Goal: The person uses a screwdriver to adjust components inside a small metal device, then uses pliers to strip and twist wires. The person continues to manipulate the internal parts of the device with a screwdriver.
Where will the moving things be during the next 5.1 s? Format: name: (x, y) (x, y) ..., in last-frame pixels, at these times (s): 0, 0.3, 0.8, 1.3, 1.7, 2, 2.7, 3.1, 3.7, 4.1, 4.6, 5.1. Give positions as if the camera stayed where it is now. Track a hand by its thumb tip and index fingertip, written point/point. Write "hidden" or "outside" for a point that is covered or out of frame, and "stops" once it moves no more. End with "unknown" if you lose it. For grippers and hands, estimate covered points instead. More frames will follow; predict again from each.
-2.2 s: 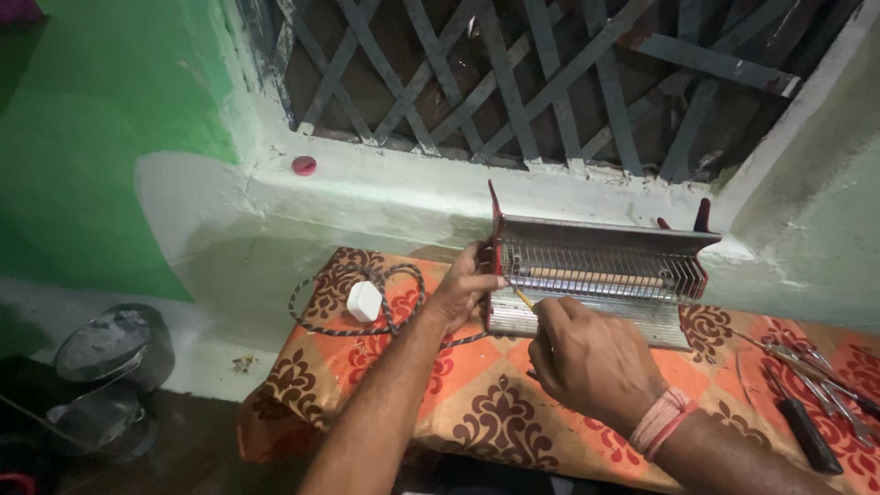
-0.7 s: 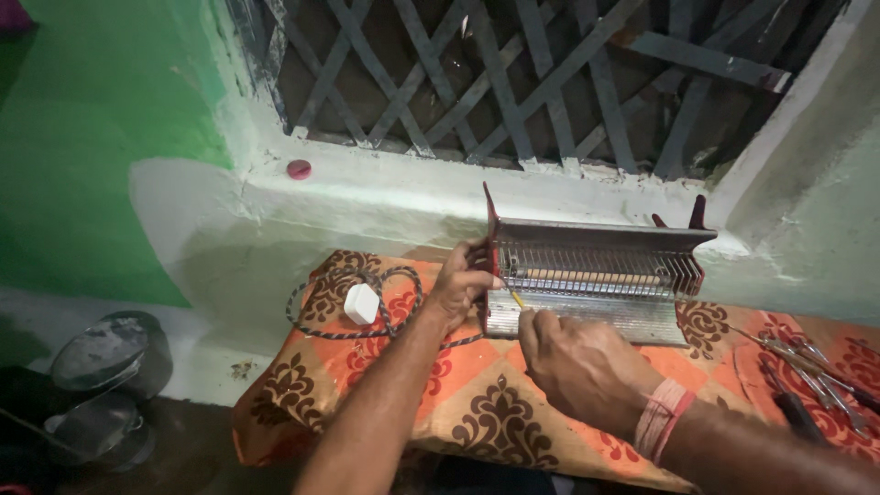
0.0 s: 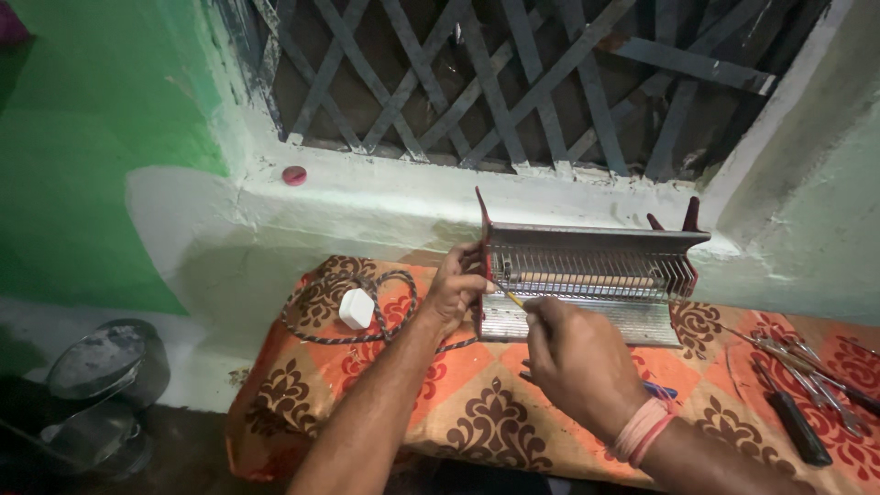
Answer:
right hand: (533, 321)/(532, 309) (540, 354)/(528, 318) (540, 363)/(522, 314) (531, 347)/(529, 325) (535, 321)/(533, 306) (546, 355)/(544, 324) (530, 363)/(535, 338) (529, 345)/(533, 326) (535, 335)/(539, 317) (530, 342)/(535, 322) (526, 349)/(535, 327) (528, 351)/(537, 329)

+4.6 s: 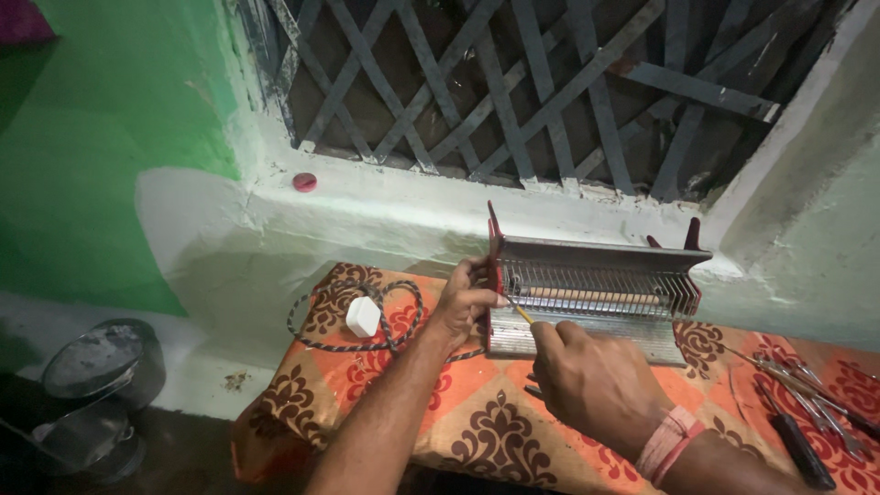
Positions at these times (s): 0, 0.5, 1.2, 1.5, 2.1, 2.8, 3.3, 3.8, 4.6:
yellow screwdriver with red handle: (532, 323) (532, 325) (531, 325) (531, 325) (532, 325) (530, 326) (527, 330) (527, 329) (555, 330)
right hand: (538, 364)/(548, 342) (540, 366)/(549, 344) (534, 369)/(546, 342) (534, 371)/(546, 342) (535, 373)/(547, 345) (547, 373)/(552, 350) (546, 374)/(555, 356) (549, 382)/(544, 349) (565, 341)/(563, 325)

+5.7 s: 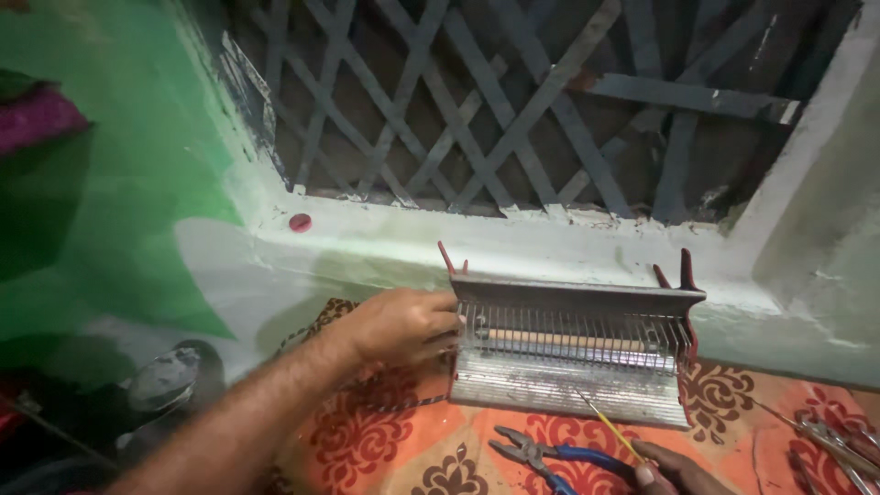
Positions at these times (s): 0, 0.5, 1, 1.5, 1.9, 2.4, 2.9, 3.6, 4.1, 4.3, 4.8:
yellow screwdriver with red handle: (635, 455) (608, 462) (613, 453) (535, 435) (412, 360) (405, 362) (526, 456) (784, 465) (798, 455) (822, 416) (754, 435)
metal rod heater with red ends: (571, 349) (555, 355) (554, 351) (548, 348) (541, 355) (534, 359) (545, 353) (561, 366) (560, 362) (537, 349) (521, 341)
left hand: (453, 345)/(455, 331) (433, 348)/(426, 339) (426, 345)/(441, 319) (415, 347)/(426, 310) (411, 350)/(420, 313) (408, 349)/(418, 318) (421, 368)/(421, 317) (651, 405)/(667, 346) (654, 400)/(676, 344) (630, 398)/(642, 351) (667, 494)/(645, 458)
right hand: (644, 467)/(649, 450) (605, 473)/(596, 440) (620, 464)/(618, 441) (545, 451)/(539, 418) (456, 365)/(433, 318) (434, 371)/(426, 325) (532, 450)/(542, 423) (732, 449)/(716, 459) (748, 445)/(730, 459) (797, 417)/(758, 417) (722, 430)/(749, 418)

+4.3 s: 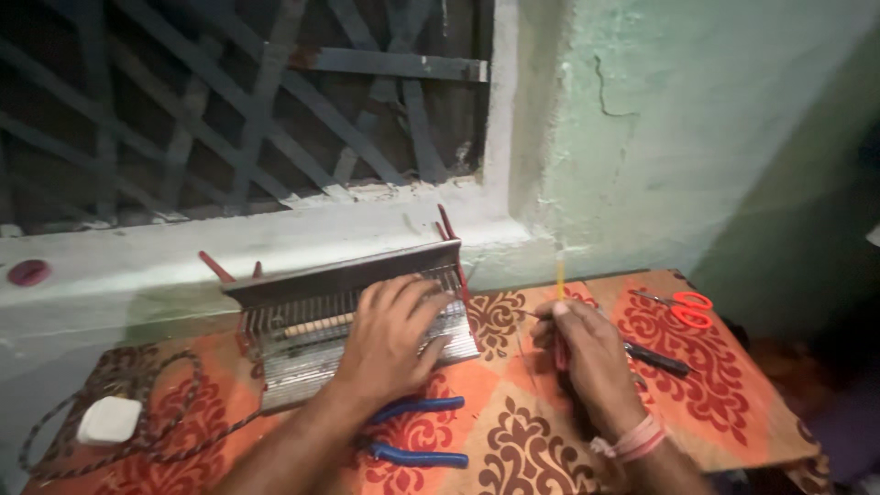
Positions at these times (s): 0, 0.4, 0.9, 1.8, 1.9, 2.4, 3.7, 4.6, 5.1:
yellow screwdriver with red handle: (560, 305) (534, 336) (519, 336) (525, 351) stops
thin silver wire: hidden hidden hidden hidden hidden hidden (469, 380) (399, 357) (383, 336)
left hand: (447, 339)/(445, 295) (471, 410)/(453, 387) outside/(523, 479) (445, 416)/(436, 380) (419, 380)/(410, 348) (436, 377)/(428, 366) (422, 345)/(430, 337) (383, 356)/(390, 340) (379, 339)/(383, 328)
right hand: (561, 310)/(541, 319) (524, 339)/(540, 322) (518, 346)/(540, 330) (543, 364)/(548, 355) (531, 369)/(537, 362) (507, 360)/(520, 359) (489, 385)/(482, 401) (440, 374)/(431, 383) (428, 320)/(407, 336)

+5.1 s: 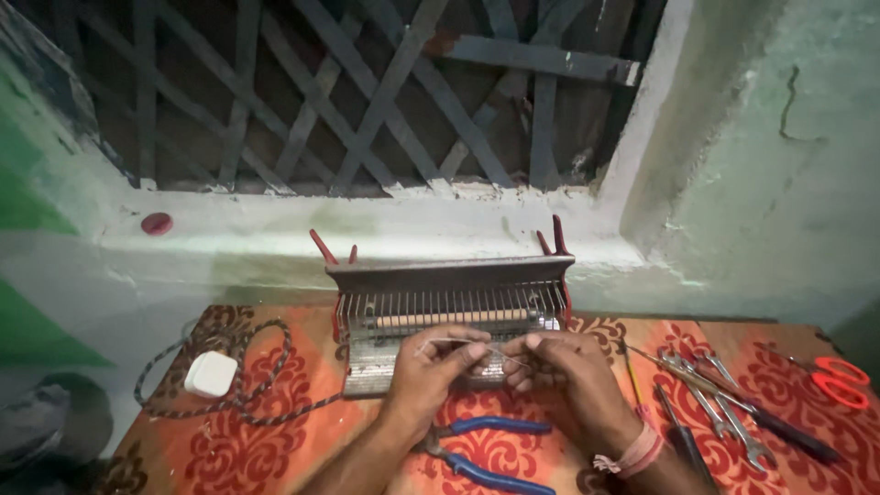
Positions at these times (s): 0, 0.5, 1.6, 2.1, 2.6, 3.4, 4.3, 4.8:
left hand: (481, 351)/(484, 340) (478, 357)/(484, 348) (482, 363)/(480, 360) (485, 366)/(477, 367) (490, 364)/(485, 362) (491, 365)/(487, 364) (481, 355)/(481, 352) (477, 352)/(478, 349)
right hand: (536, 342)/(509, 353) (515, 367)/(507, 363) (513, 364)/(509, 352) (509, 363)/(509, 347) (512, 360)/(509, 349) (510, 367)/(509, 347) stops

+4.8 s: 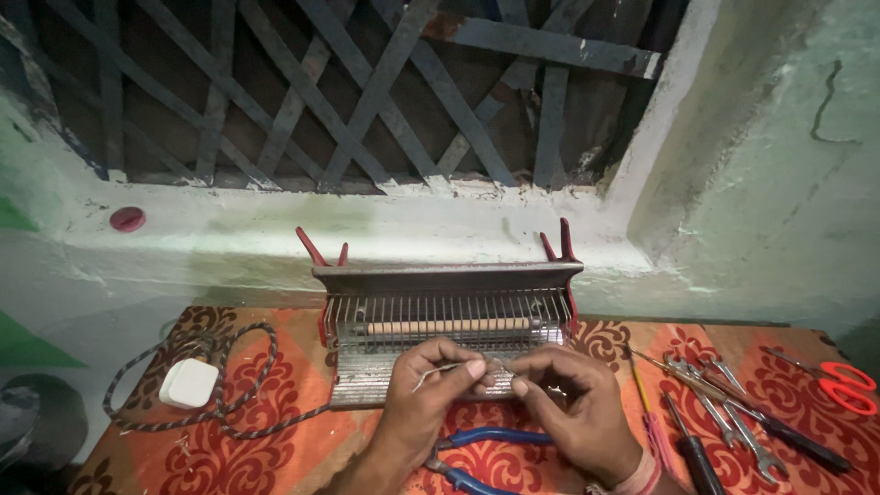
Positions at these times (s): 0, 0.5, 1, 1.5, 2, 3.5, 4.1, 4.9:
thin silver wire: (480, 363) (485, 366) (483, 372) (479, 373) (477, 368) (490, 400) (520, 405) (488, 409)
left hand: (476, 365)/(477, 362) (485, 375)/(487, 358) (471, 366)/(478, 360) (468, 357)/(461, 360) (472, 369)/(472, 360) (484, 393)/(471, 343) (474, 414)/(485, 400) (455, 416)/(457, 402)
right hand: (517, 385)/(509, 367) (519, 375)/(516, 378) (510, 386)/(506, 389) (506, 388)/(506, 390) (507, 387)/(504, 389) (508, 395)/(509, 393) (503, 404)/(511, 405) (493, 417)/(498, 408)

